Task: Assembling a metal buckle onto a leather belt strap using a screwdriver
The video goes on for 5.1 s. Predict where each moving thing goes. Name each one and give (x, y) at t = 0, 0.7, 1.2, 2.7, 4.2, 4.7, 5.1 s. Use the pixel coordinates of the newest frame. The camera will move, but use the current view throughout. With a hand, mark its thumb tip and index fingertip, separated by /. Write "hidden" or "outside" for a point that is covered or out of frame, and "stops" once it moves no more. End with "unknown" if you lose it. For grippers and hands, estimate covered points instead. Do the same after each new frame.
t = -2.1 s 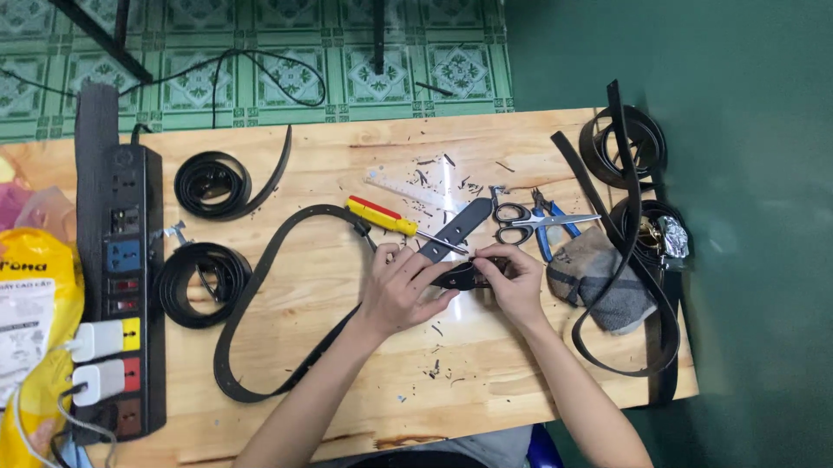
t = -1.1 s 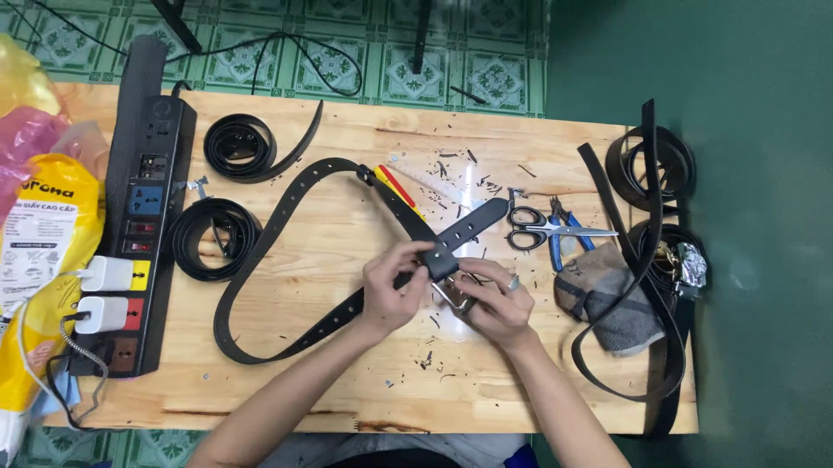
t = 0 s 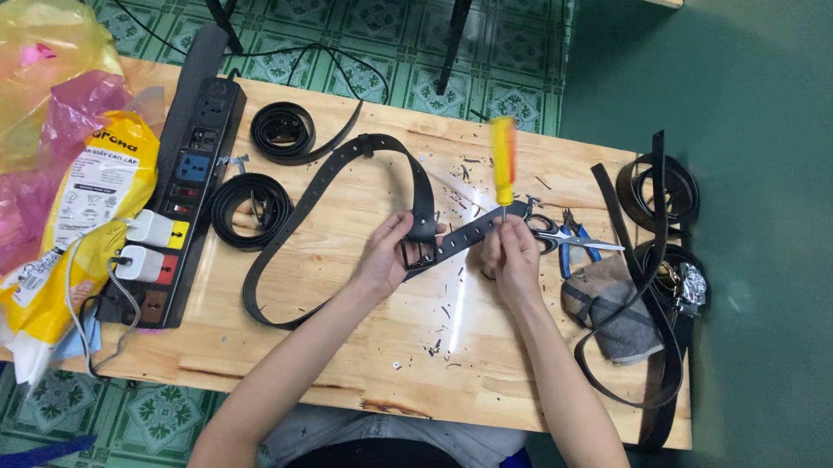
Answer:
metal belt buckle: (418, 254) (433, 273) (448, 281) (461, 283) stops
yellow and red screwdriver: (504, 179) (538, 247) (531, 261) (519, 239) (512, 240) (514, 229) (517, 226)
left hand: (412, 215)/(417, 219) (443, 238)/(443, 223) (447, 247)/(446, 233) stops
right hand: (506, 224)/(495, 218) (475, 246)/(481, 238) (472, 248)/(479, 244) (471, 245)/(480, 248) (461, 245)/(475, 234) (468, 240)/(479, 222) (475, 240)/(480, 218)

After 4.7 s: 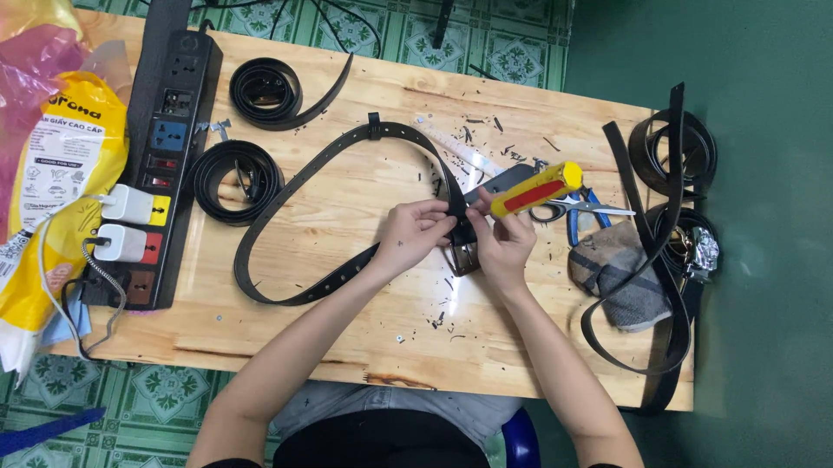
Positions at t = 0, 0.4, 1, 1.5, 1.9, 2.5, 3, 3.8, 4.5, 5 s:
yellow and red screwdriver: (521, 196) (524, 193) (505, 187) (474, 173) (529, 172) (536, 206) (529, 198) (528, 205) (537, 196) (461, 202)
left hand: (453, 221)/(449, 207) (452, 220)/(447, 208) (453, 223)/(452, 211) (453, 222)/(448, 207) (451, 219)/(446, 205) (452, 219)/(446, 206) (452, 220)/(445, 206) (450, 220)/(445, 206) (450, 220)/(447, 208) (440, 210)/(438, 199)
right hand: (469, 210)/(482, 190) (477, 210)/(483, 185) (463, 211)/(476, 188) (466, 210)/(467, 199) (496, 206)/(484, 201) (482, 209)/(484, 207) (467, 210)/(487, 200) (464, 212)/(480, 196) (499, 208)/(489, 198) (462, 214)/(464, 204)

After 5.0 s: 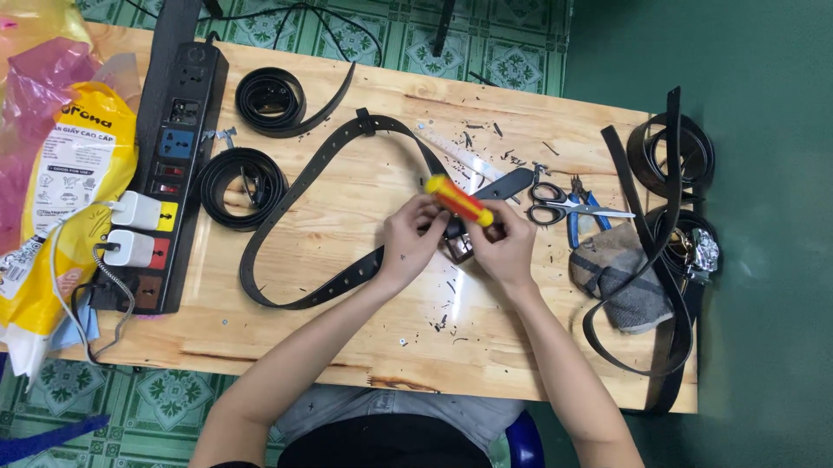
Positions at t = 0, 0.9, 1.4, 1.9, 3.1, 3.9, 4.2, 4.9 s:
yellow and red screwdriver: (465, 205) (488, 184) stops
left hand: (445, 213)/(442, 203) (458, 232)/(459, 211) (456, 232)/(459, 210) (457, 240)/(459, 208) (465, 237)/(459, 204) (432, 213)/(450, 199) (430, 212)/(446, 194) (455, 226)/(448, 193)
right hand: (466, 217)/(468, 207) (490, 208)/(501, 187) (455, 222)/(462, 219) (459, 220)/(460, 222) (516, 189)/(514, 188) (483, 209)/(482, 199) (435, 232)/(448, 199) (469, 221)/(464, 213)

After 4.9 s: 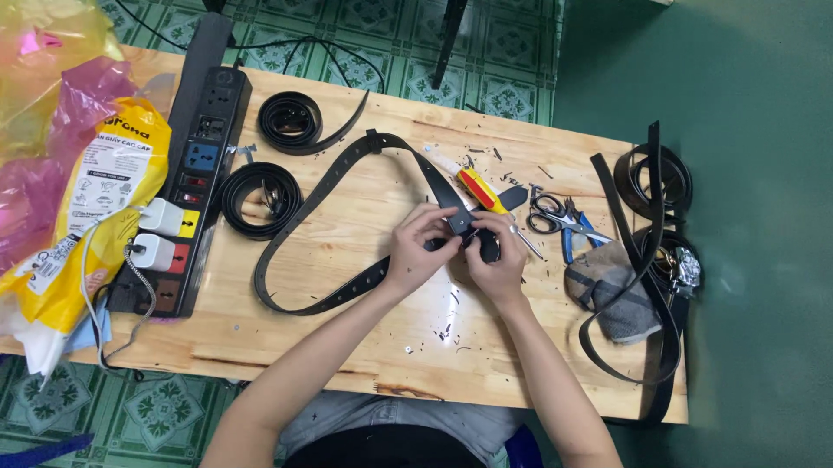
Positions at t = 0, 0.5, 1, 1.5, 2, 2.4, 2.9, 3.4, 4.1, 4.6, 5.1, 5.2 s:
black leather belt strap with punched holes: (281, 235) (285, 234) (288, 232) (289, 234) (285, 236) (286, 234) (294, 232) (293, 232) (285, 234) (294, 231) stops
left hand: (462, 237)/(457, 207) (460, 225)/(452, 212) (447, 221)/(440, 202) (459, 229)/(466, 215) (463, 231)/(468, 226) (460, 230)/(467, 231) (462, 232)/(470, 233) (462, 239)/(470, 232) (453, 225)/(447, 216) (467, 238)/(465, 217) stops

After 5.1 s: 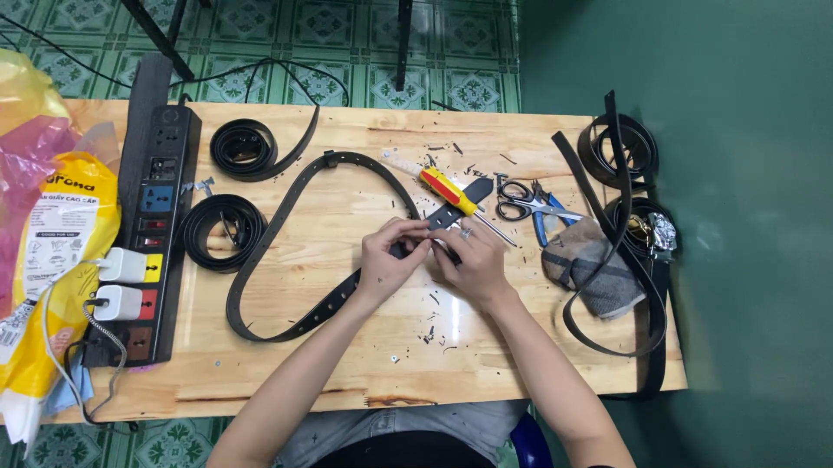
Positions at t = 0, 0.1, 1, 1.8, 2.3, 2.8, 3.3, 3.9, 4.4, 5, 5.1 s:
metal belt buckle: (449, 254) (453, 249) (501, 240) (435, 250) (423, 252) (422, 257) (424, 258) (422, 244) (423, 238) stops
left hand: (431, 241)/(431, 223) (428, 237)/(428, 221) (426, 237)/(421, 220) (411, 221)/(412, 223) (401, 213)/(406, 215) (407, 219)/(412, 222) (421, 235)/(418, 220) (411, 222)/(401, 196) (405, 220)/(392, 191) (410, 221)/(408, 203) (414, 223)/(415, 208)
right hand: (433, 240)/(433, 237) (437, 238)/(437, 233) (482, 213)/(496, 211) (420, 244)/(432, 224) (408, 252)/(414, 219) (419, 246)/(427, 236) (434, 235)/(437, 224) (427, 239)/(433, 217) (429, 242)/(432, 224) (433, 238)/(436, 213) (435, 234)/(440, 211)

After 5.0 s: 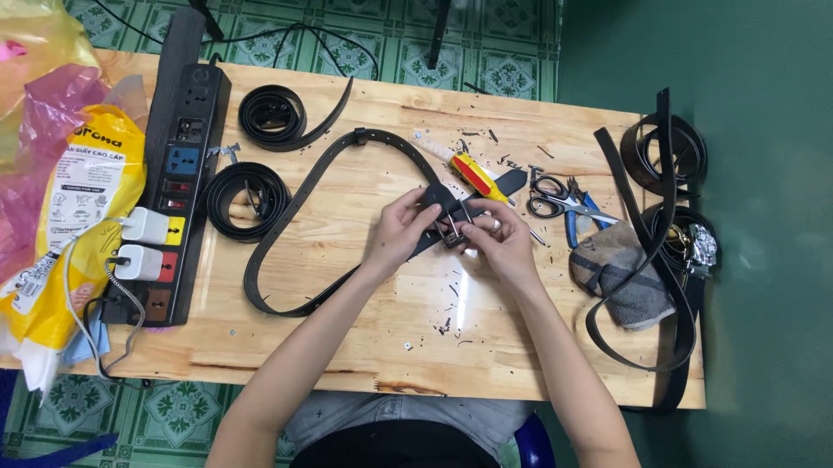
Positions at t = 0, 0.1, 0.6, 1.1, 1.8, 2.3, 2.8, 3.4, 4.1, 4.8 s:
metal belt buckle: (454, 229) (458, 231) (461, 229) (457, 237) (465, 236) (473, 233) (481, 232) (475, 230) (469, 235) (475, 228)
left hand: (439, 210)/(439, 191) (445, 212)/(446, 197) (462, 236)/(460, 215) (447, 215)/(444, 199) (437, 206)/(437, 198) (441, 213)/(438, 200) (454, 233)/(453, 214) (454, 233)/(455, 215) (452, 229)/(452, 212) (455, 231)/(444, 199)
right hand: (462, 230)/(467, 204) (465, 226)/(473, 203) (465, 228)/(473, 205) (461, 227)/(468, 207) (475, 221)/(472, 212) (491, 219)/(482, 214) (499, 221)/(490, 209) (490, 226)/(482, 208) (466, 227)/(466, 208) (460, 234)/(466, 196)

